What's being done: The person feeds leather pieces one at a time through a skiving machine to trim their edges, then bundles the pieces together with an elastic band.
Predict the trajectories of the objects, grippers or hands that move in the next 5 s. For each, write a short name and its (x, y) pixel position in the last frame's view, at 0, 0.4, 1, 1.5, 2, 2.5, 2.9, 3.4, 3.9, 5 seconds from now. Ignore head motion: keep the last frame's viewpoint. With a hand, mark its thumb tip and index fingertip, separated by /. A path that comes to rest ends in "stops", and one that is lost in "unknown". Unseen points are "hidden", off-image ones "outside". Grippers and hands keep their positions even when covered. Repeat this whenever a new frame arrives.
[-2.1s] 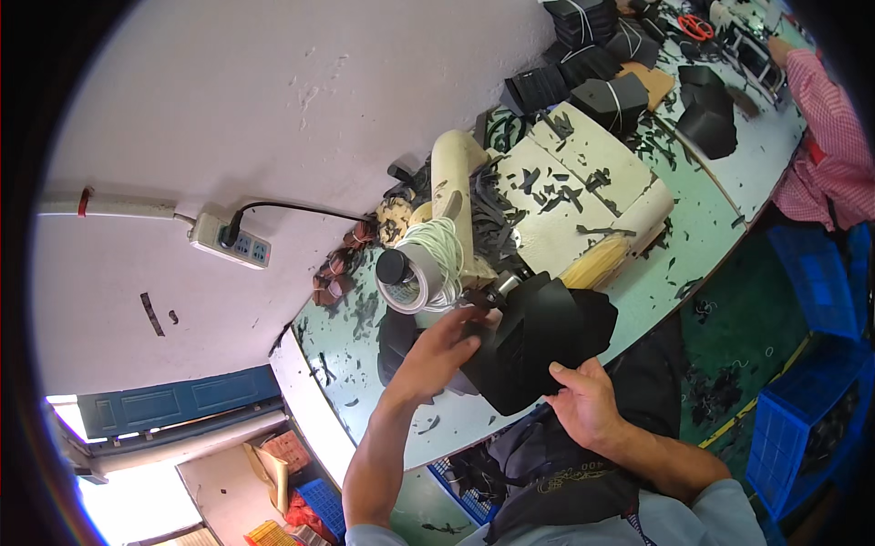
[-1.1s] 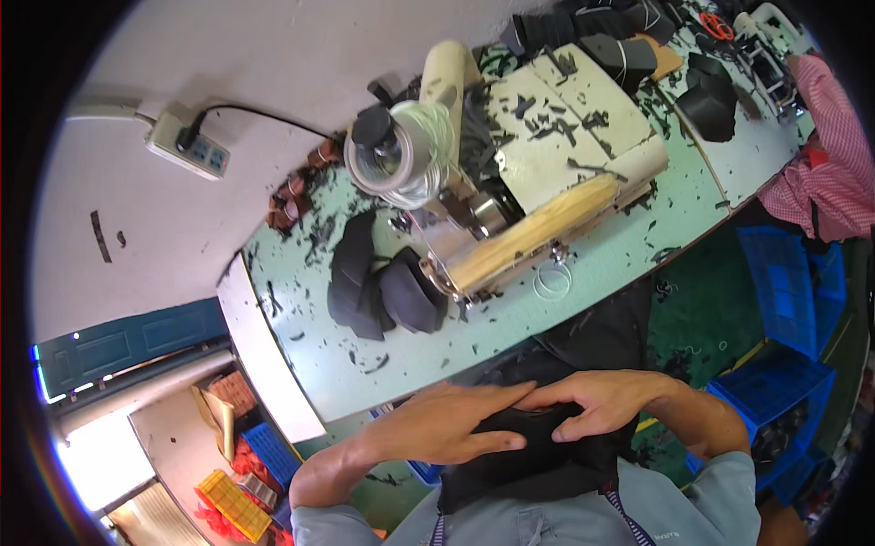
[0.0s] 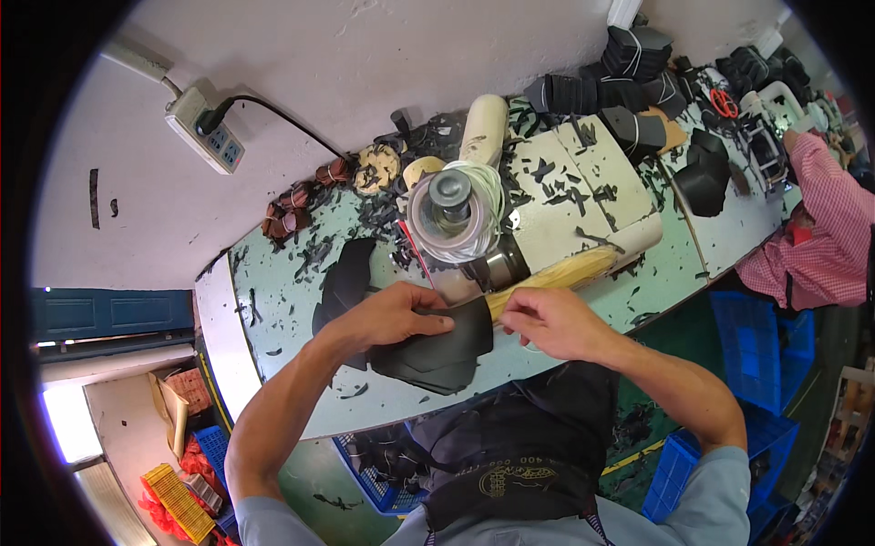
stack of black leather pieces: (435, 348) (435, 329) (447, 325) (455, 317) (448, 321) (460, 314) (461, 313) (476, 313) (478, 311) (489, 304)
left hand: (451, 326)/(449, 324) (448, 314)/(457, 303) (454, 307)/(452, 300) (450, 301)/(458, 292) (458, 296)/(461, 279) (460, 300)/(463, 271) (459, 298)/(461, 271) (459, 296)/(466, 265) (457, 300)/(459, 270) (443, 308)/(443, 284)
right hand: (507, 321)/(512, 320) (531, 285)/(517, 241) (543, 291)/(528, 276) (549, 288)/(531, 275) (560, 287)/(541, 278) (551, 286)/(528, 272) (554, 290)/(530, 276) (551, 285)/(523, 270) (553, 291)/(526, 275) (568, 286)/(531, 267)

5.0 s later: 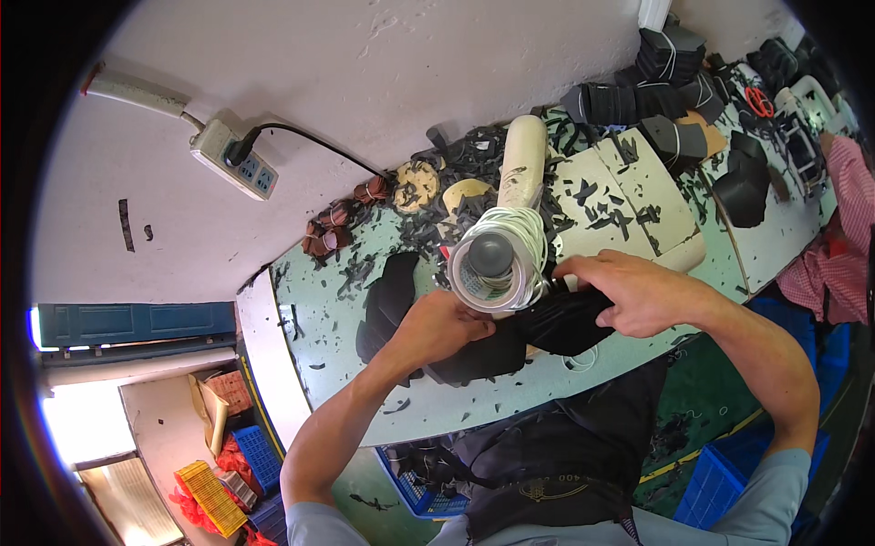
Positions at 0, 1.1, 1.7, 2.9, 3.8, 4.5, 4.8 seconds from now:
stack of black leather pieces: (533, 332) (732, 292) (707, 285) stops
stack of black leather pieces: hidden (450, 325) (445, 391) (509, 385) (531, 349) stops
left hand: (487, 334)/(488, 308) (459, 338)/(434, 345) (457, 403)/(440, 382) (495, 355)/(496, 331) (509, 327)/(500, 316) (502, 333)/(499, 317) (499, 322)/(486, 312)
right hand: (611, 316)/(576, 294) (737, 311)/(743, 280) (599, 393)/(593, 369) (534, 381)/(526, 364) (565, 357)/(562, 330) (569, 358)/(569, 328) (568, 356)/(568, 325)

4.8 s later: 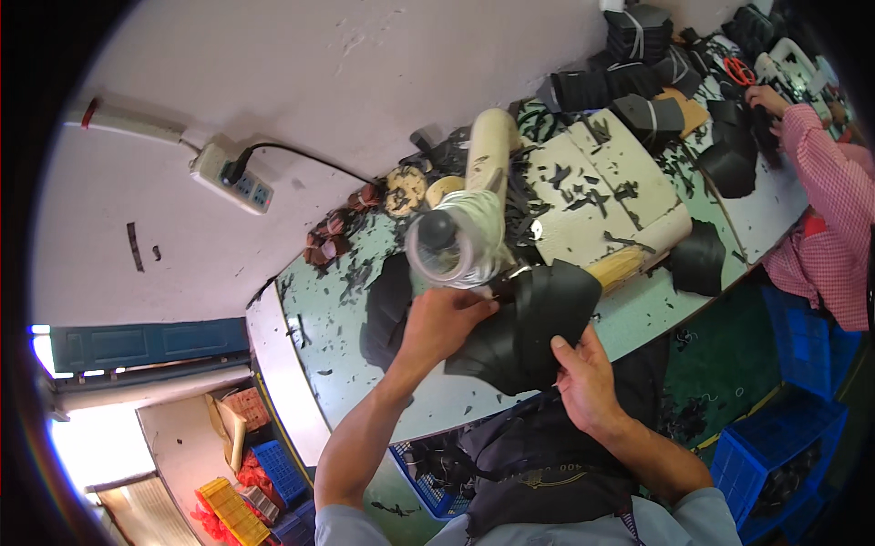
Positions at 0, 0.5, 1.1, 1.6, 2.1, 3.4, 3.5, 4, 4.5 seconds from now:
stack of black leather pieces: (526, 332) (535, 323) (542, 323) (548, 319) (531, 351) (493, 352) (507, 341) (515, 343) (511, 348)
left hand: (488, 311)/(477, 303) (489, 314)/(483, 304) (489, 312)/(481, 306) (485, 316)/(484, 305) (527, 381)/(513, 342) (494, 308)/(481, 300) (490, 309)/(484, 301) (484, 313)/(486, 304) (478, 315)/(478, 304)
right hand: (558, 338)/(557, 308) (563, 341)/(561, 315) (567, 339)/(563, 318) (571, 339)/(567, 313) (537, 391)/(546, 341) (517, 346)/(499, 341) (522, 343)/(506, 339) (531, 350)/(529, 326) (529, 357)/(535, 324)

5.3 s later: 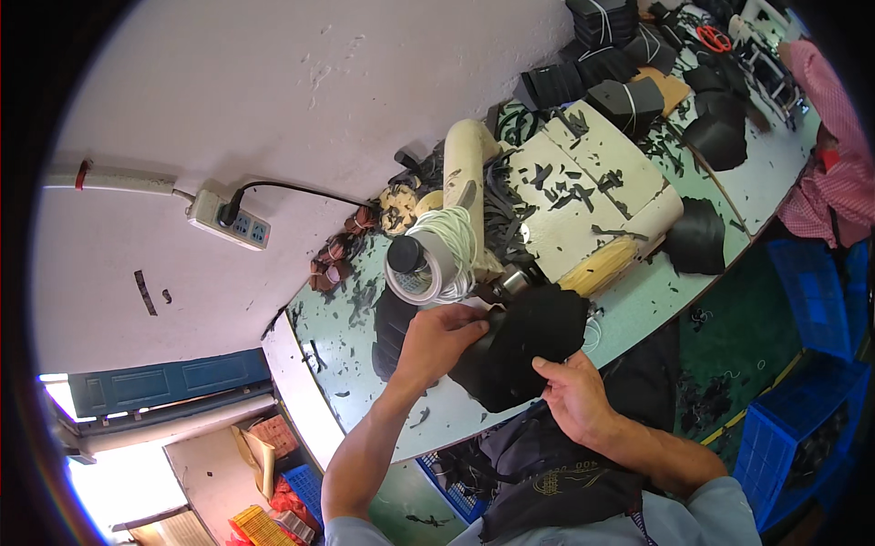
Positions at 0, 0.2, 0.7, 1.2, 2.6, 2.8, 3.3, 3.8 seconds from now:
stack of black leather pieces: (522, 345) (529, 339) (531, 336) (531, 336) (505, 375) (476, 365) (470, 355) (468, 354)
left hand: (485, 320)/(485, 309) (488, 317)/(481, 308) (484, 322)/(485, 312) (486, 318)/(486, 311) (506, 363)/(507, 344) (484, 341)/(484, 335) (480, 329)/(483, 322) (473, 331)/(477, 316)
right hand: (540, 359)/(537, 331) (542, 351)/(540, 322) (543, 356)/(545, 324) (547, 359)/(550, 321) (532, 360)/(530, 345) (555, 324)/(559, 317) (573, 296)/(547, 267) (576, 292)/(557, 283)

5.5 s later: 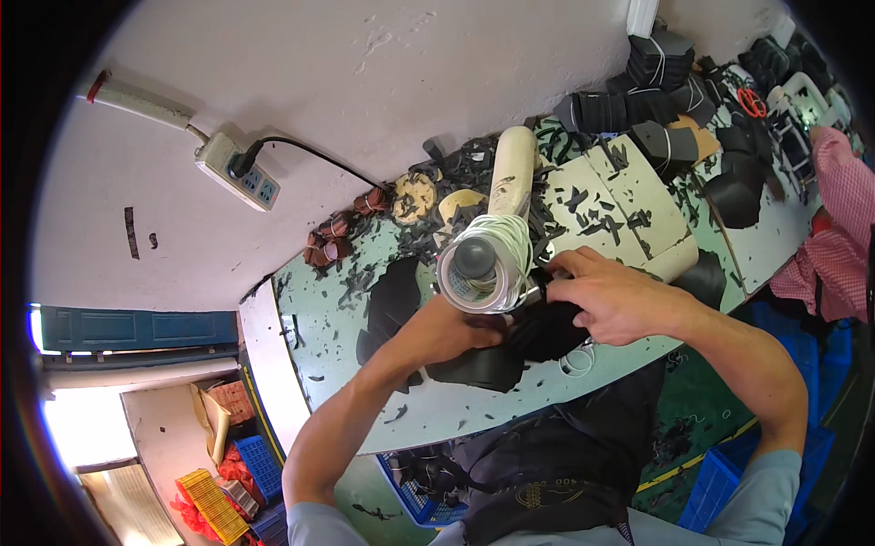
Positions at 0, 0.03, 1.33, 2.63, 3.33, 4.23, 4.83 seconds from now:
stack of black leather pieces: (503, 348) (505, 347) (537, 335) (681, 274) (696, 284) stops
stack of black leather pieces: (394, 292) (394, 292) (394, 292) (394, 292) (388, 311) (382, 312) (421, 389)
left hand: (497, 323)/(498, 297) (498, 331)/(502, 304) (501, 319)/(499, 308) (410, 403)/(414, 405) (374, 311)/(363, 316) (406, 318)/(379, 318) (447, 397)/(429, 371)
right hand: (586, 320)/(558, 300) (585, 318)/(559, 298) (594, 319)/(559, 308) (690, 280)/(712, 270) (485, 401)/(479, 379) (417, 339)/(414, 313) (459, 383)/(428, 340)

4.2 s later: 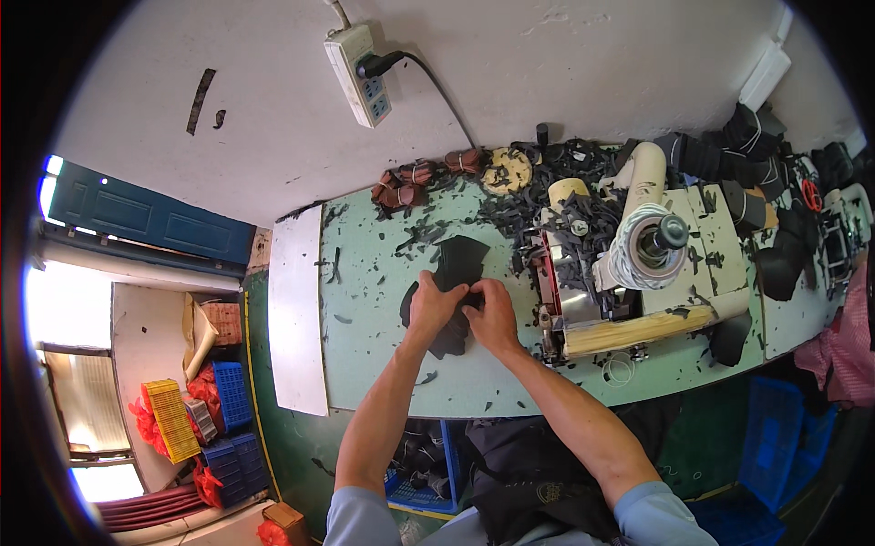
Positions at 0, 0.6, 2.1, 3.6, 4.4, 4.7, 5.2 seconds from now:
stack of black leather pieces: (458, 270) (488, 355) (608, 357) (637, 349) (641, 349) (644, 349) (655, 349)
left hand: (463, 287)/(431, 280) (481, 376)/(474, 345) (569, 313)/(553, 307) (568, 317)/(558, 309) stops
right hand: (465, 311)/(472, 284) (497, 365)/(483, 314) (599, 359)/(588, 346) (612, 366)/(613, 343) (622, 369)/(624, 339) (623, 369)/(624, 340) (624, 375)/(631, 342)

